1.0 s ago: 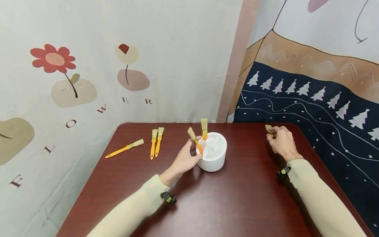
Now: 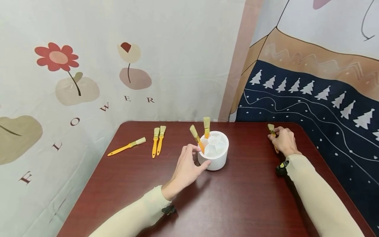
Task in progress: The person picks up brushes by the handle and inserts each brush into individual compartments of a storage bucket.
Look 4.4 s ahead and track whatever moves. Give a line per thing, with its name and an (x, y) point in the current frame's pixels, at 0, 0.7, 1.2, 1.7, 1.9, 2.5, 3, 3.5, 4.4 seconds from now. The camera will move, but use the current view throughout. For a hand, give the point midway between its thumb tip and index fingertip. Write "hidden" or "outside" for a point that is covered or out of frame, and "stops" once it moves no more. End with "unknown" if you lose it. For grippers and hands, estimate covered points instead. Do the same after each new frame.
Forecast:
yellow-handled paintbrush: (274, 136) (273, 135) (271, 135) (270, 136) (270, 135) (266, 133) (258, 134) (248, 133) (228, 133)
right hand: (267, 133) (266, 133) (266, 135) (265, 135) (266, 135) (261, 134) (254, 135) (243, 135) (223, 135)

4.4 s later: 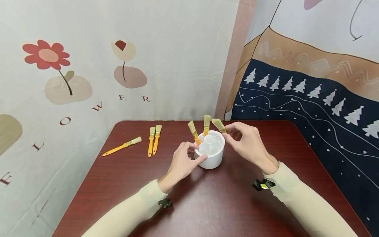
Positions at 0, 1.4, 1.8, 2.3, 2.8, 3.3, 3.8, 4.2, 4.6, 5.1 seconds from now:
yellow-handled paintbrush: (224, 131) (205, 137) (203, 144) (200, 149) (195, 147) (195, 146) (195, 146) (195, 145) (195, 144) (193, 142)
left hand: (197, 153) (196, 155) (196, 155) (195, 155) (195, 155) (195, 154) (195, 154) (193, 152) (183, 145) (157, 137)
right hand: (219, 133) (200, 137) (197, 143) (195, 153) (200, 149) (209, 140) (208, 142) (208, 143) stops

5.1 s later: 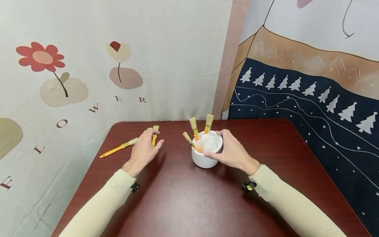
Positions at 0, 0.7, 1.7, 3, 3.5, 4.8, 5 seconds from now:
yellow-handled paintbrush: (191, 142) (191, 140) (192, 139) (191, 138) (191, 137) (192, 134) (192, 134)
yellow-handled paintbrush: (120, 147) (120, 147) (125, 144) (148, 133) (159, 133) (181, 131) (183, 130)
left hand: (155, 137) (127, 140) (122, 145) (144, 133) (155, 133) (177, 125) (178, 124)

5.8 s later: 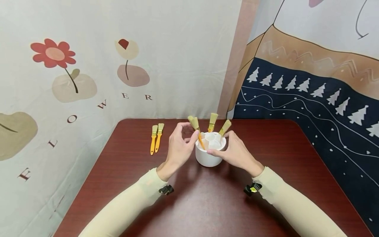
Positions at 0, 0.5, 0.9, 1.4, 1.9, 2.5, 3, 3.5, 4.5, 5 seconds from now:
yellow-handled paintbrush: (153, 140) (153, 140) (153, 140) (153, 140) (153, 140) (153, 140) (153, 140) (152, 139) (145, 136) (147, 133)
left hand: (191, 129) (191, 136) (191, 139) (191, 141) (186, 142) (169, 138) (154, 136) (149, 139) (140, 140) (144, 135)

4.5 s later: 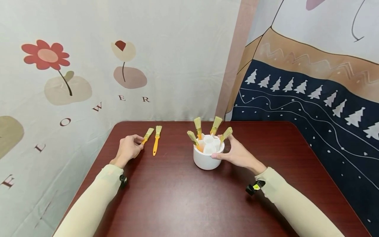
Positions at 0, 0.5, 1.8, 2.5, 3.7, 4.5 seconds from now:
yellow-handled paintbrush: (144, 141) (146, 137) (154, 131) (166, 135) (178, 136) (193, 135)
left hand: (137, 143) (141, 138) (149, 127) (159, 126) (172, 128) (183, 129)

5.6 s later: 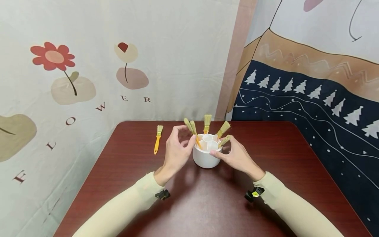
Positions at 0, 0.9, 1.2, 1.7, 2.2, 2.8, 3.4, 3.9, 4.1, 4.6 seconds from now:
yellow-handled paintbrush: (194, 134) (195, 139) stops
left hand: (187, 132) (190, 141) (190, 142) (190, 143) (184, 140) (166, 138) (156, 138) (154, 141) stops

